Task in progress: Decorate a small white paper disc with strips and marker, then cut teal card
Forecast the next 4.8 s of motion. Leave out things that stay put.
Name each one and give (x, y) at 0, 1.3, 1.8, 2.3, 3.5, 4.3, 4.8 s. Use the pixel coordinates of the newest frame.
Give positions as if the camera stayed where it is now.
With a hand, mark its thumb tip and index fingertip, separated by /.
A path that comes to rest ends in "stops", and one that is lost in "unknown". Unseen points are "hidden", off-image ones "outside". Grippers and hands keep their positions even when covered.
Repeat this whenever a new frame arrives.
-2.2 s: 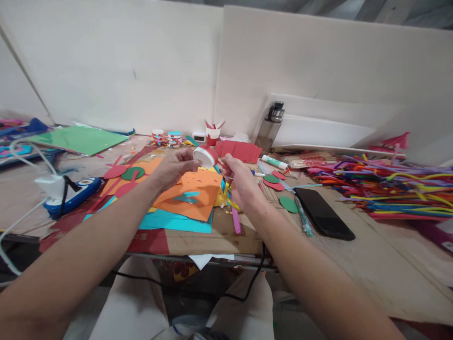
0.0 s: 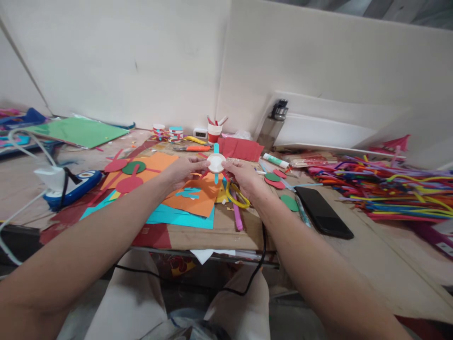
white paper disc with teal and red strips: (216, 163) (223, 157) (216, 164) (212, 165) (208, 163) (204, 175) (206, 178)
pink marker: (237, 216) (237, 216) (237, 216) (237, 216) (237, 216) (230, 167) (230, 164)
translucent pink marker cap: hidden hidden hidden hidden hidden (228, 190) (218, 180)
left hand: (213, 162)/(209, 167) (206, 156)/(198, 165) (213, 160)/(211, 170) (208, 160)/(203, 168) (205, 158)/(200, 163) (203, 168)/(191, 176) (220, 170)/(219, 179)
right hand: (219, 162)/(223, 169) (227, 156)/(229, 166) (221, 162)/(222, 171) (222, 162)/(226, 175) (244, 199)/(232, 205) (227, 168)/(229, 171) (225, 162)/(229, 166)

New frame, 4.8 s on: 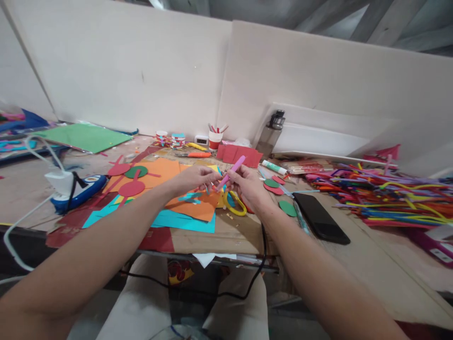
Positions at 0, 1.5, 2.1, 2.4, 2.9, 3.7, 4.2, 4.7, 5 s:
white paper disc with teal and red strips: (210, 185) (210, 185) (208, 182) (207, 181) (208, 178) (212, 164) (213, 159) (215, 163) (219, 166)
pink marker: (231, 171) (236, 179) (234, 179) (232, 179) (227, 177) (234, 167) (236, 165) (249, 159) (245, 163)
translucent pink marker cap: (219, 186) hidden (214, 205) stops
left hand: (222, 176)/(220, 185) (214, 173)/(214, 173) (218, 188)/(215, 190) (202, 176)/(193, 185) (203, 177)/(199, 182) (210, 164)/(204, 166) (209, 159)/(208, 160) (212, 162)/(209, 163) (216, 165)/(212, 167)
right hand: (227, 169)/(230, 173) (230, 166)/(232, 178) (228, 174)/(231, 181) (227, 174)/(226, 182) (223, 172)/(222, 179) (229, 161)/(229, 168) (233, 157)/(233, 165) (247, 154)/(245, 159) (238, 159)/(240, 161)

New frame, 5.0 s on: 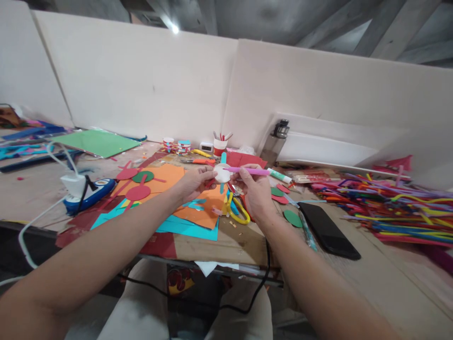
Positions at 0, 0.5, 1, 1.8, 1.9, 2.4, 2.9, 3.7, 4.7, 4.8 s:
pink marker: (248, 171) (255, 170) (245, 172) (244, 173) (244, 174) (242, 174) (240, 176) (240, 178) (247, 175) (247, 175)
left hand: (219, 173)/(215, 174) (219, 172)/(216, 174) (223, 174)/(221, 176) (225, 176)/(224, 178) (225, 176)/(224, 179) (225, 176)/(224, 178) (224, 175)/(223, 176) (221, 172)/(220, 172) stops
right hand: (241, 167)/(243, 169) (246, 164)/(241, 165) (235, 169)/(233, 169) (233, 170)/(230, 170) (233, 171)/(229, 170) (231, 172)/(228, 171) (229, 174)/(227, 175) (228, 176)/(228, 179) (237, 172)/(234, 175) (237, 172)/(235, 175)

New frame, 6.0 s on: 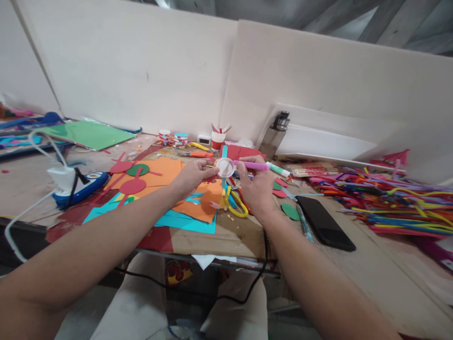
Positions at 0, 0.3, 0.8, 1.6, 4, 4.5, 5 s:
white paper disc with teal and red strips: (225, 168) (226, 169) (225, 171) (220, 162) (218, 160) stops
pink marker: (251, 165) (249, 165) (244, 167) (255, 164) (280, 185) hidden hidden
left hand: (222, 169)/(220, 169) (223, 170)/(222, 170) (224, 170)/(222, 173) (216, 161)/(215, 163) (211, 160)/(212, 160) stops
right hand: (239, 161)/(240, 162) (238, 161)/(238, 162) (234, 163)/(233, 165) (246, 158)/(243, 157) (309, 218)/(335, 220) (329, 227)/(324, 221) (327, 224)/(327, 223)

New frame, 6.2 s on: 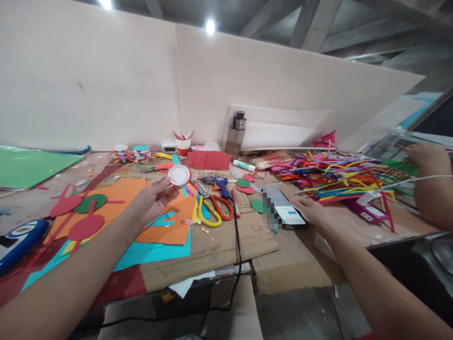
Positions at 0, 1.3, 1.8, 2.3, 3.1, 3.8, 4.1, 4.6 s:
white paper disc with teal and red strips: (179, 176) (155, 162) (158, 163) (159, 164) (165, 164) (175, 177) (179, 180) (180, 183)
pink marker: hidden hidden hidden hidden (192, 171) (223, 157) (211, 168) (205, 172)
left hand: (172, 179)/(173, 175) (151, 165)/(150, 163) (154, 167)/(153, 165) (153, 166)/(153, 165) (160, 169)/(162, 168) (167, 177)/(169, 180) (174, 178)/(176, 180) (177, 180)/(181, 181)

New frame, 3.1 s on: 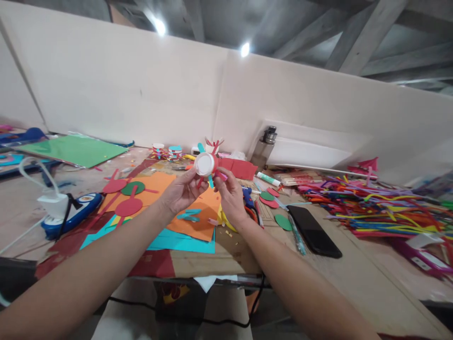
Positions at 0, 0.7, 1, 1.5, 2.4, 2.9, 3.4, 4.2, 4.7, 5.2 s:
white paper disc with teal and red strips: (205, 164) (210, 177) (214, 181) (215, 183) stops
pink marker: (222, 175) (258, 168) (244, 178) (235, 181) (234, 182) (234, 183) (235, 184) stops
left hand: (200, 168)/(202, 167) (204, 176)/(204, 179) (211, 178)/(211, 180) (214, 180)/(216, 182) stops
right hand: (216, 178)/(214, 171) (256, 164)/(247, 165) (229, 175)/(228, 174) (224, 180)/(222, 178) (222, 181)/(220, 180) (222, 181)/(222, 182) (223, 181)/(223, 184) (223, 180)/(223, 183) stops

